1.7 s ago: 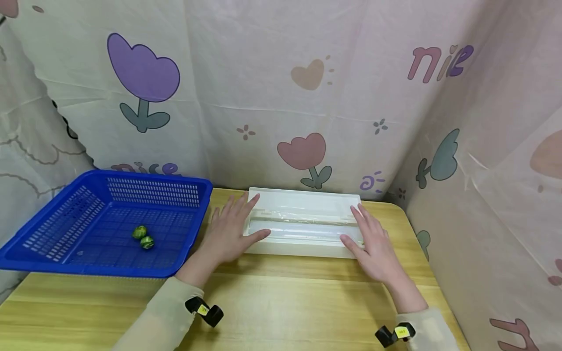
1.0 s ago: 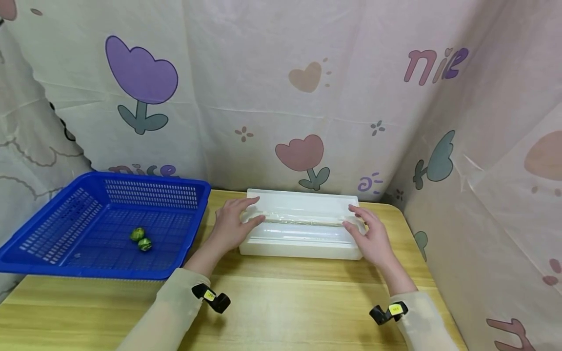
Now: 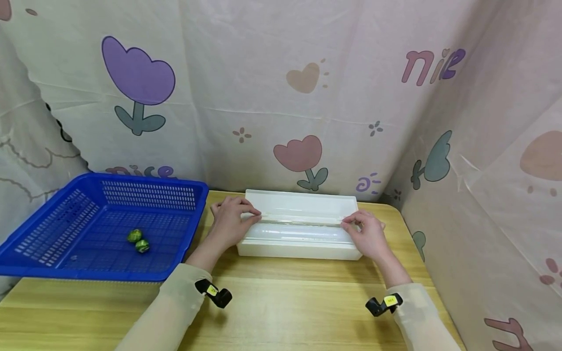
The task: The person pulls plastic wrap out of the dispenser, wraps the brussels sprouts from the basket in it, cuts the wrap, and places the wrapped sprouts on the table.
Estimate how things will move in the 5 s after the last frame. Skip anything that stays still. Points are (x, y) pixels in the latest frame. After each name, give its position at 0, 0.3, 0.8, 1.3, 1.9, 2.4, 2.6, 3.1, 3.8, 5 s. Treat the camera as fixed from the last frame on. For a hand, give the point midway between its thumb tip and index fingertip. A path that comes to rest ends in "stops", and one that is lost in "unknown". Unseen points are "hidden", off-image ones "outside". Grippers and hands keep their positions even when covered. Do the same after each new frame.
clear plastic wrap: (300, 221) (301, 221) (301, 221) (301, 219) (302, 216) (303, 212) (303, 211) (304, 207) (305, 201) (307, 186)
left hand: (255, 217) (253, 219) (253, 214) (251, 210) (249, 203) (249, 195) (249, 192) (246, 186) (245, 175) (246, 147)
right hand: (339, 224) (340, 224) (342, 222) (342, 218) (345, 214) (349, 208) (351, 205) (354, 201) (358, 190) (370, 165)

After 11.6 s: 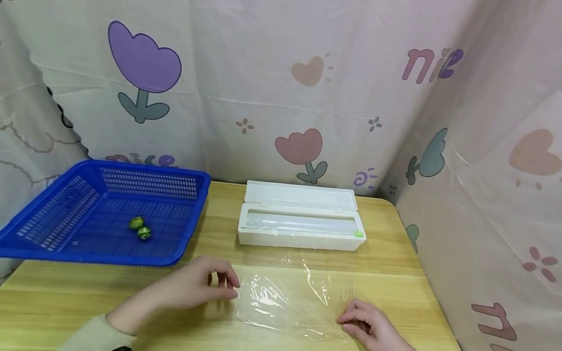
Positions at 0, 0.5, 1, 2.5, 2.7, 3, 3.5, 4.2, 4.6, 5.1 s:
green brussels sprout: (136, 223) (136, 223) (136, 223) (143, 222) (141, 221) (142, 223) (141, 210) (176, 201) (200, 206) (235, 233)
left hand: (229, 296) (188, 225) (140, 188) (129, 223) (128, 220) (132, 222) (132, 207) (168, 198) (191, 205) (228, 231)

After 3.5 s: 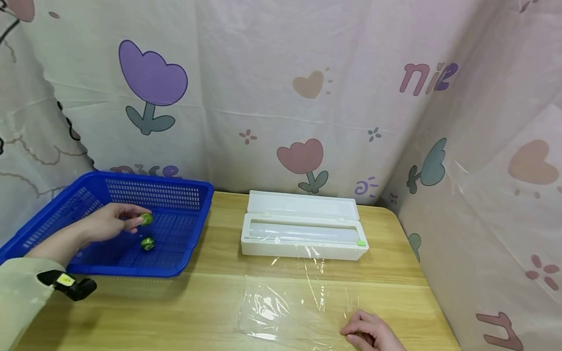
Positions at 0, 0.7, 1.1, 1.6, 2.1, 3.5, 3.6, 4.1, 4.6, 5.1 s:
clear plastic wrap: (299, 302) (300, 303) (300, 302) (300, 302) (301, 302) (301, 301) (301, 301) (301, 298) (302, 289) (300, 284)
green brussels sprout: (146, 219) (182, 210) (206, 215) (240, 241) (275, 271) (296, 312) (295, 306) stops
left hand: (136, 216) (172, 207) (196, 213) (231, 240) (270, 274) (287, 320) (279, 319) (244, 343) (244, 320) (242, 305)
right hand: (341, 340) (342, 341) (342, 340) (342, 340) (342, 339) (344, 342) (343, 346) (345, 345) (347, 323) (342, 311)

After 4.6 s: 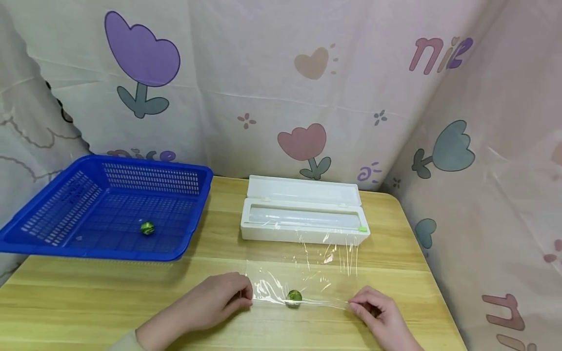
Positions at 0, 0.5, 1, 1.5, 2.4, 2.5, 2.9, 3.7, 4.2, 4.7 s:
clear plastic wrap: (301, 276) (300, 271) (300, 272) (298, 273) (301, 259) (301, 259) (301, 256) (300, 252) stops
green brussels sprout: (293, 298) (293, 298) (293, 298) (293, 298) (295, 281) (296, 279) (297, 280) (296, 265) (295, 261) (296, 258)
left hand: (243, 306) (242, 291) (241, 293) (275, 294) (288, 287) (287, 286) (289, 281) (289, 269) (288, 265) (290, 262)
right hand: (346, 310) (341, 297) (342, 295) (308, 294) (289, 288) (289, 286) (288, 284) (289, 271) (291, 265) (291, 262)

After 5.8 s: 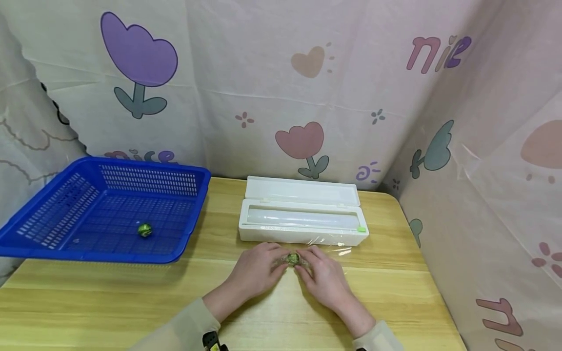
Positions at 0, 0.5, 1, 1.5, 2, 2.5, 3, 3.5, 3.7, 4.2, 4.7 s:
clear plastic wrap: (299, 251) (304, 252) (311, 256) (327, 263) stops
left hand: (285, 261) (285, 262) (280, 259) (282, 262) (305, 253) (332, 234) (350, 227) (362, 228) (364, 231) (361, 233) (357, 233)
right hand: (291, 262) (307, 256) (346, 231) (355, 225) stops

